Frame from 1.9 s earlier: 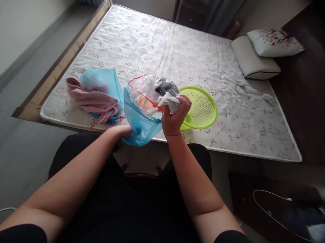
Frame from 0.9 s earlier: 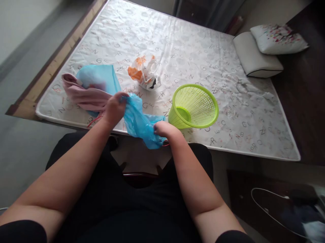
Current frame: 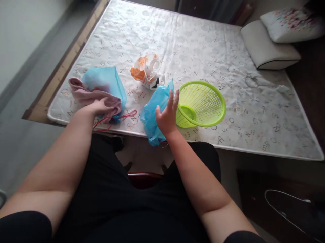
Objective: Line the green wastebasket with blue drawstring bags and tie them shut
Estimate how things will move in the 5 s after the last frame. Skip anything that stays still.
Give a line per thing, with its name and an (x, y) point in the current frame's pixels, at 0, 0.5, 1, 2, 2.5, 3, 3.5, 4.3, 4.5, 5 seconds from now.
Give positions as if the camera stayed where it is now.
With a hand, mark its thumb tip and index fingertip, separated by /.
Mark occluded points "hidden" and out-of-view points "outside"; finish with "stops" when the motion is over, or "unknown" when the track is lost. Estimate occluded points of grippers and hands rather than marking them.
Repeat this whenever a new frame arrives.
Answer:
blue drawstring bag: (153, 115) (155, 118) (155, 125) stops
blue drawstring bag: (105, 84) (105, 84) (117, 71) (120, 74) (132, 93) (124, 93) (126, 92) (126, 92) (125, 92) (134, 99)
right hand: (159, 109)/(164, 89) (159, 109)/(161, 90) (154, 110)/(153, 101) (149, 111)/(145, 107) (142, 115)/(139, 103) (141, 112)/(145, 108) (152, 104)/(148, 104) (150, 105)/(153, 100) (149, 107)/(153, 98) (155, 106)/(156, 97)

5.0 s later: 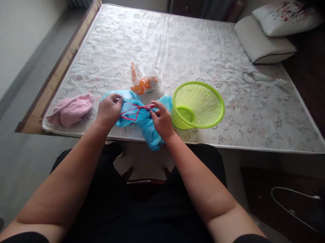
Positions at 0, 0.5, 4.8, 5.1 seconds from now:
blue drawstring bag: (126, 108) (127, 114) hidden (106, 113)
white and orange plastic bag bundle: hidden hidden (149, 143) (136, 89)
left hand: (122, 100)/(123, 100) (130, 106)/(128, 100) unknown
right hand: (152, 111)/(151, 101) (147, 114)/(146, 109) (142, 122)/(140, 122) (152, 106)/(149, 105)

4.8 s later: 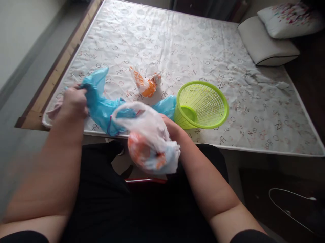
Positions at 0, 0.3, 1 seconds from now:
white and orange plastic bag bundle: (151, 142) (140, 87) (146, 93)
right hand: (146, 121)/(143, 121) (156, 104)/(153, 103) (151, 122)/(150, 121)

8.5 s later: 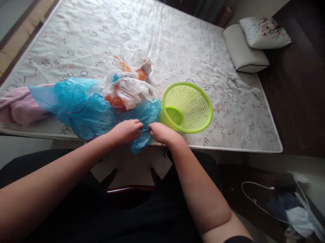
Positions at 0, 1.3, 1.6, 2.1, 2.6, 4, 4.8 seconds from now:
blue drawstring bag: (143, 120) (141, 117) (141, 119) (140, 117) (138, 120) (143, 117) (136, 124)
left hand: (140, 134)/(140, 132) (135, 124)/(138, 125) (135, 125)/(137, 125) (137, 123)/(137, 122) (137, 122)/(137, 122) (143, 123)/(138, 128) (137, 111)/(136, 114)
right hand: (151, 132)/(149, 136) (137, 132)/(139, 129) (138, 135)/(141, 130) (131, 128)/(134, 122) (143, 116)/(134, 121) (118, 144)/(115, 145) (138, 125)/(137, 115)

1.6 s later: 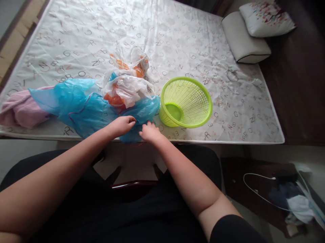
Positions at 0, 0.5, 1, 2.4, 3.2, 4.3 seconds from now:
blue drawstring bag: (141, 116) (140, 115) (138, 118) (143, 114) (136, 122) (139, 118)
left hand: (135, 122)/(137, 123) (138, 120)/(137, 120) (137, 120)/(137, 120) (143, 120)/(138, 125) (137, 108)/(136, 112) (143, 122)/(138, 102)
right hand: (139, 132)/(142, 127) (132, 126)/(134, 120) (142, 114)/(134, 119) (120, 141)/(117, 143) (139, 123)/(137, 112) (142, 116)/(141, 114)

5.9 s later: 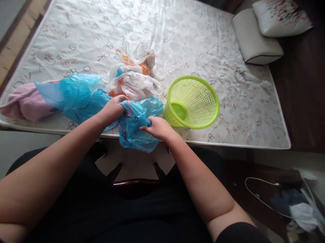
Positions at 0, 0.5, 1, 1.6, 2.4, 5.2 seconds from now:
blue drawstring bag: (139, 124) (135, 124) (137, 123) (136, 120) (137, 118) (191, 99)
left hand: (131, 105)/(132, 104) (125, 111)/(126, 109) (135, 106)/(134, 104) (129, 107)/(128, 107) (130, 106)/(127, 107) unknown
right hand: (141, 125)/(147, 124) (155, 113)/(155, 111) (154, 113)/(153, 114) (146, 119)/(150, 109) (144, 120)/(149, 109) (222, 111)/(222, 100)

